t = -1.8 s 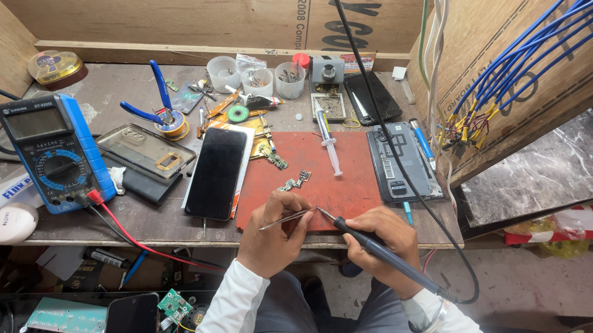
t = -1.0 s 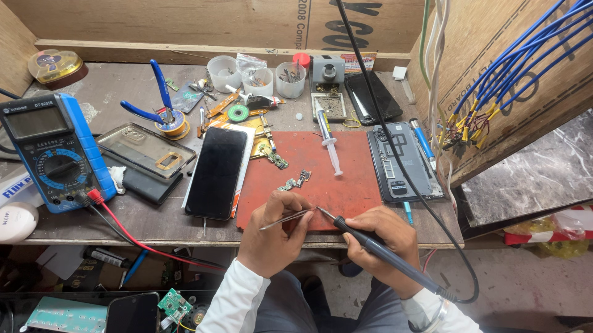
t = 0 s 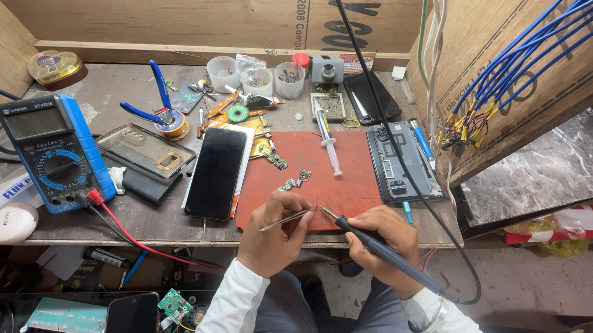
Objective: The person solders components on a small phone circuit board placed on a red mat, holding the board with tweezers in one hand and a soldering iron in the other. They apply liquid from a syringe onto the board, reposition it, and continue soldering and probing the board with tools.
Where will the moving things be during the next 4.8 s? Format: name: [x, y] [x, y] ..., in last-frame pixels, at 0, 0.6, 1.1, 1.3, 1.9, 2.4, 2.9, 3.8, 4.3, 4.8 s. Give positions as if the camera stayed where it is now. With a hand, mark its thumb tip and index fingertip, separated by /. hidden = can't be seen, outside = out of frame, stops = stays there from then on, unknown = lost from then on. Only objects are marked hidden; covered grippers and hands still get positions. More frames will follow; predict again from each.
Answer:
dark grey soldering iron: [385, 253] [389, 250] [391, 248] [391, 248] [389, 249] [390, 248] [389, 249] [389, 248] [395, 238] [407, 167]
right hand: [350, 235]/[352, 221] [354, 230]/[356, 217] [355, 228]/[358, 214] [355, 228]/[357, 215] [353, 229]/[356, 216] [353, 229]/[356, 216] [353, 229]/[357, 217] [353, 229]/[356, 217] [360, 221]/[362, 209] [373, 153]/[371, 146]

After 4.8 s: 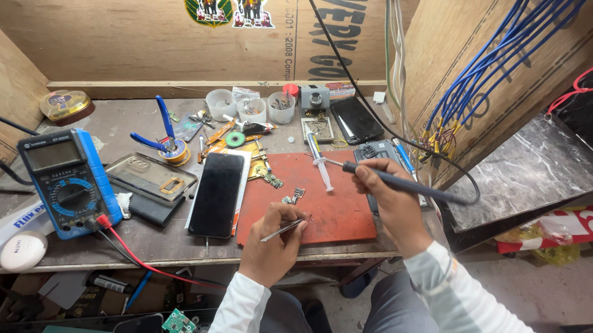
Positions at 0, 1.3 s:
dark grey soldering iron: [394, 181] [335, 87]
right hand: [362, 170]/[359, 164] [321, 95]/[324, 89]

